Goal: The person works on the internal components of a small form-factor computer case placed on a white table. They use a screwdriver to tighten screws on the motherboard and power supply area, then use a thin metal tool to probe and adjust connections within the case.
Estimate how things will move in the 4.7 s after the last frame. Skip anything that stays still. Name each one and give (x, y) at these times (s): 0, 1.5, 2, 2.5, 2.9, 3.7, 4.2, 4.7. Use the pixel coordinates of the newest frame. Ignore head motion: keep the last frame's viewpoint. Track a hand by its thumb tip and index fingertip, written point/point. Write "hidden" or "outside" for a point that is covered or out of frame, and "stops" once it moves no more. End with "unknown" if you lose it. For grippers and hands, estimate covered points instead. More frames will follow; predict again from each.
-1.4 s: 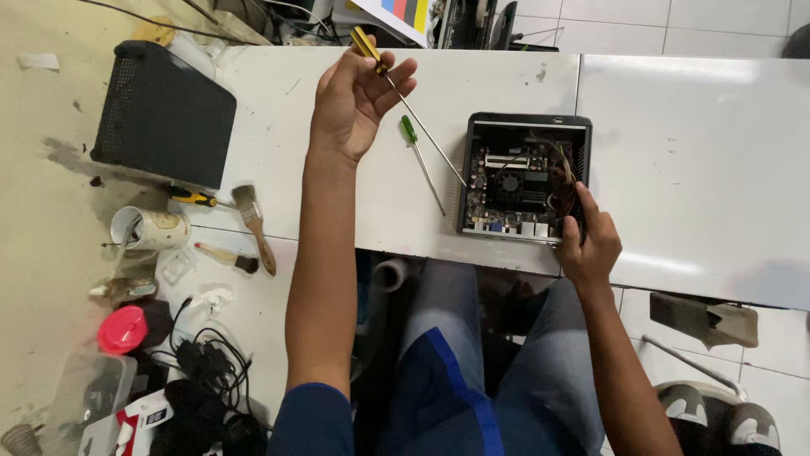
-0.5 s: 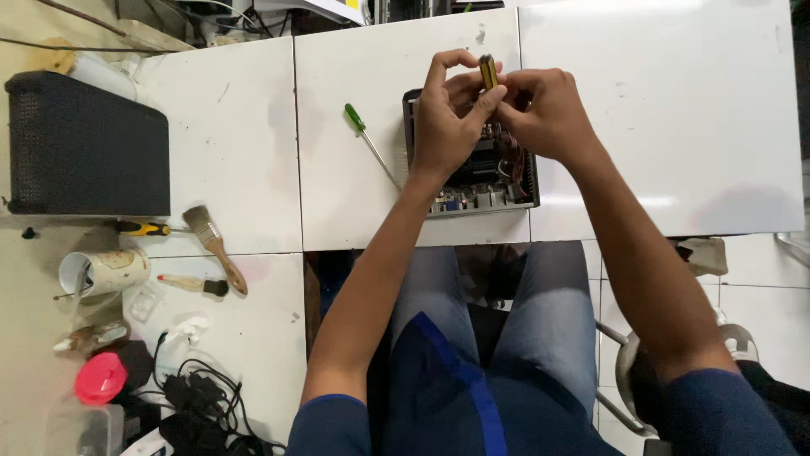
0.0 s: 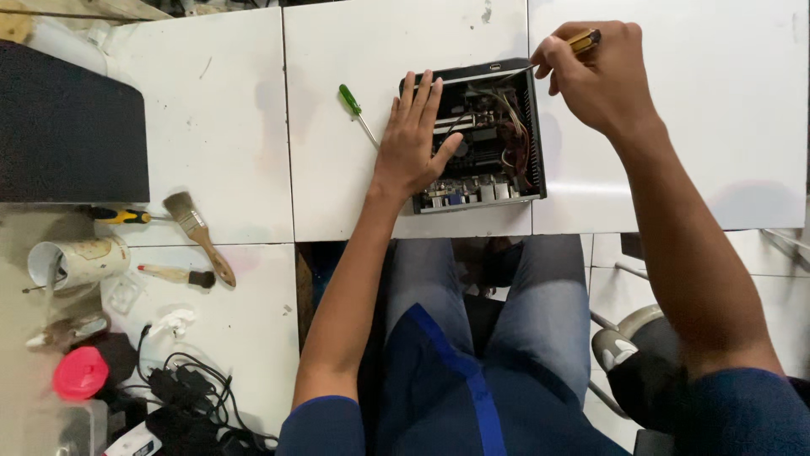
yellow-handled long screwdriver: (532, 67) (465, 73) (453, 66) (462, 56) (461, 59) (453, 63) (447, 62) (442, 58)
open small black computer case: (473, 138) (473, 138) (476, 141) (483, 159) (478, 151) stops
left hand: (461, 133)/(440, 80) (412, 105)/(396, 53) (419, 127)/(403, 53) (425, 142)/(409, 68) (415, 138)/(403, 73) (422, 139)/(409, 70) stops
right hand: (548, 42)/(533, 69) (458, 75)/(463, 67) (449, 63)/(457, 54) (450, 56)/(457, 48) (457, 44)/(471, 32) (454, 56)/(455, 42) (449, 50)/(447, 34) (440, 57)/(436, 41)

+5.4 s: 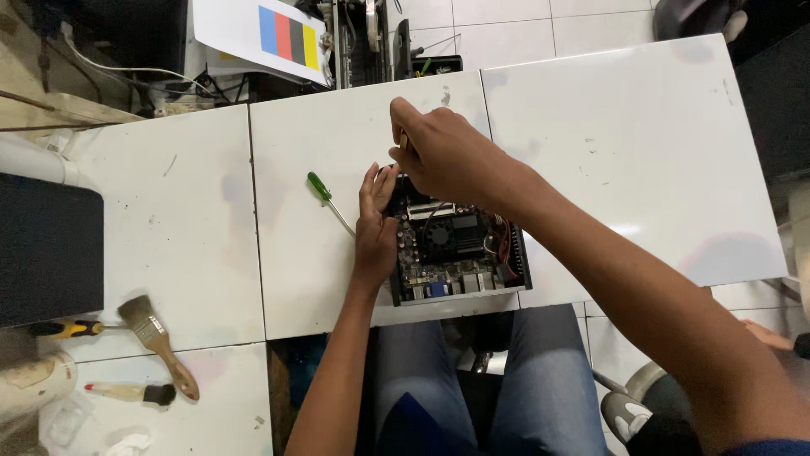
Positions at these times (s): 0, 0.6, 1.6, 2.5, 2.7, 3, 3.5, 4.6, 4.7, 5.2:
yellow-handled long screwdriver: (402, 149) hidden hidden hidden (455, 166) (458, 172) (482, 169) (480, 173) (477, 170) (326, 207)
open small black computer case: (458, 237) (459, 236) (456, 229) (444, 224) (433, 200) (427, 200) (429, 209) (442, 232) (441, 232) (433, 248)
small black T-shaped plastic piece: hidden hidden hidden hidden hidden hidden hidden (395, 176) (390, 173) (238, 196)
left hand: (394, 224)/(377, 164) (393, 225)/(387, 174) (395, 227)/(383, 182) (388, 240)/(362, 184) (378, 231)/(349, 179) (377, 234)/(344, 183) (376, 230)/(366, 180) (385, 184)/(392, 183) (376, 181)/(384, 178) (258, 208)/(255, 201)
right hand: (401, 148)/(394, 136) (389, 156)/(413, 153) (409, 175)/(413, 182) (472, 179)/(472, 183) (480, 175)/(463, 164) (485, 179)/(467, 172) (498, 173)/(493, 170) (497, 182)/(495, 176) (496, 177)/(494, 172) (339, 214)/(341, 209)

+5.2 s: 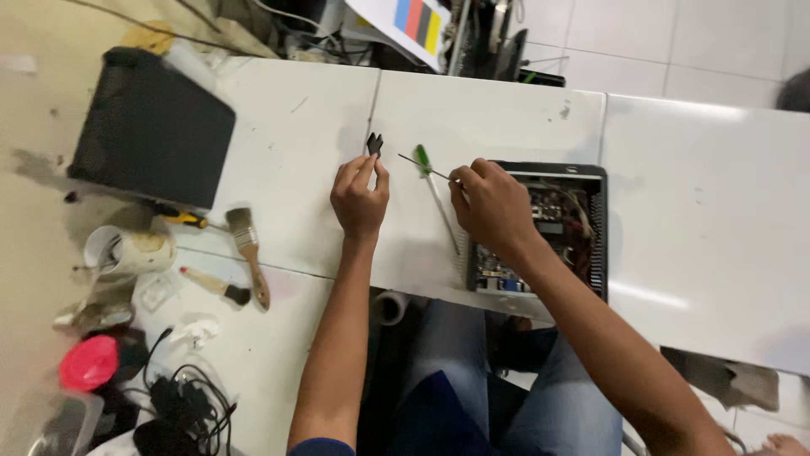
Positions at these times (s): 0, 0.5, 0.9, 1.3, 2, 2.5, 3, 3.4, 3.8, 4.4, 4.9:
yellow-handled long screwdriver: (443, 176) (362, 203) (608, 228) (579, 264) (549, 264) (561, 267) (520, 265) hidden hidden hidden hidden
open small black computer case: (539, 231) (539, 231) (544, 228) (548, 226) (546, 222) (549, 221) (546, 223) (555, 222) (553, 228) stops
small black T-shaped plastic piece: (375, 144) (280, 159) (265, 160) stops
left hand: (376, 161)/(376, 154) (306, 185)/(295, 160) (511, 177)/(504, 150) (495, 177)/(516, 156) (514, 174)/(513, 156) stops
right hand: (453, 185)/(455, 182) (392, 204)/(390, 198) (614, 228)/(620, 233) (566, 273)/(562, 273) (554, 273)/(553, 277) (557, 272)/(556, 280) (534, 273)/(562, 302) (481, 271)/(482, 298) (509, 279)/(517, 299) (512, 274)/(507, 290) (502, 273)/(524, 288)

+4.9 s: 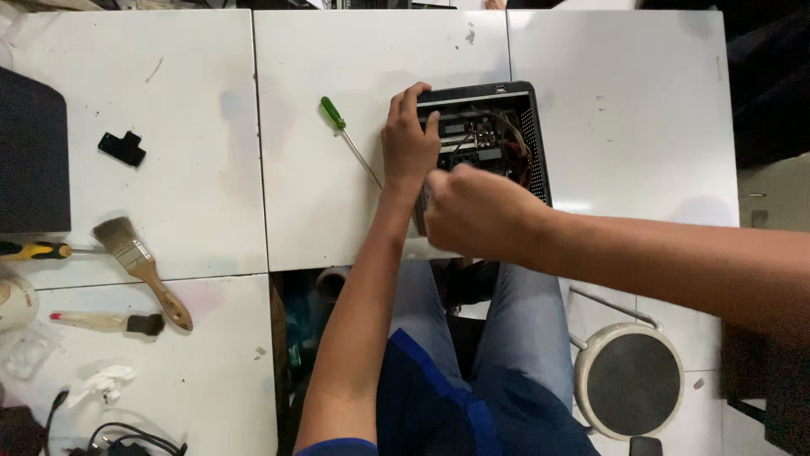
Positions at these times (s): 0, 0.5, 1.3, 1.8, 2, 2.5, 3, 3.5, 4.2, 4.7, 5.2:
yellow-handled long screwdriver: hidden hidden hidden hidden (470, 100) (401, 119) (372, 169) stops
green-handled screwdriver: (352, 144) (352, 144) (352, 144) (352, 144) (352, 144) (345, 126) (334, 114) (532, 131) hidden hidden hidden
left hand: (434, 109)/(429, 84) (434, 115)/(429, 87) (425, 124)/(429, 85) (432, 114)/(423, 78) (367, 111)/(358, 90) (355, 149)/(334, 127) (345, 131)/(323, 94) (413, 98)/(413, 71) (437, 104)/(444, 82) (431, 103)/(442, 81) (430, 100)/(442, 79)
right hand: (444, 216)/(468, 225) (458, 223)/(469, 248) (445, 232)/(453, 246) (510, 173)/(508, 182) (496, 92)/(497, 105) (416, 151)/(424, 128) (346, 100)/(341, 96) (563, 116)/(551, 119) (486, 207)/(485, 205) (490, 202)/(489, 201) (486, 199)/(486, 202)

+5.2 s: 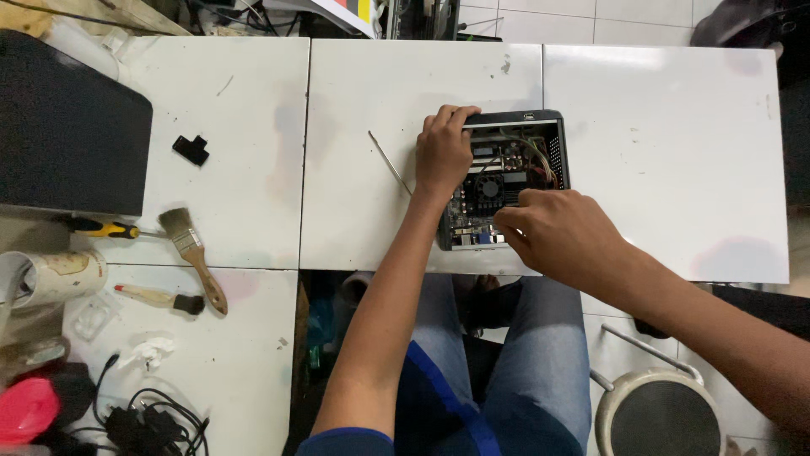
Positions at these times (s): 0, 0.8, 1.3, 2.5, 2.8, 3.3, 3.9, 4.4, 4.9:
open small black computer case: (504, 181) (506, 181) (506, 179) (511, 180) (510, 183) (514, 177) (513, 178) (514, 179) (524, 165)
left hand: (463, 128)/(476, 110) (464, 126)/(476, 110) (466, 127)/(477, 111) (459, 133)/(477, 111) (460, 135)/(477, 111) (459, 139)/(479, 110) (471, 126)/(486, 106) (470, 130)/(485, 107) (482, 117)/(496, 96)
right hand: (504, 223)/(505, 226) (495, 238)/(503, 245) (463, 257)/(480, 264) (487, 220)/(494, 241) (478, 259)/(490, 272) (463, 244)/(457, 258) (458, 265)/(478, 274) (480, 189)/(491, 202) (468, 207)/(473, 215)

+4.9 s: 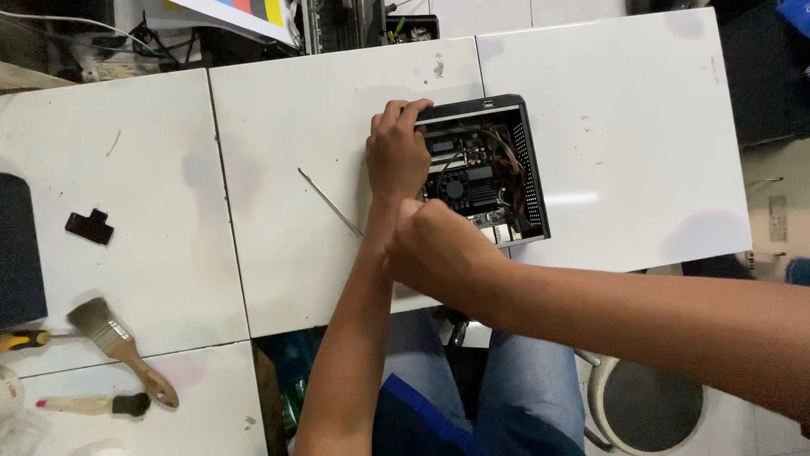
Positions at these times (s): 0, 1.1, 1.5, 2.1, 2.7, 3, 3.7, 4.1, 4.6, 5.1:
right hand: (419, 245)/(425, 255) (443, 229)/(453, 246) (475, 214)/(471, 225) (476, 213)/(494, 229) (479, 215)/(485, 227) (455, 232)/(453, 243) (456, 206)/(465, 213) (462, 209)/(471, 219) stops

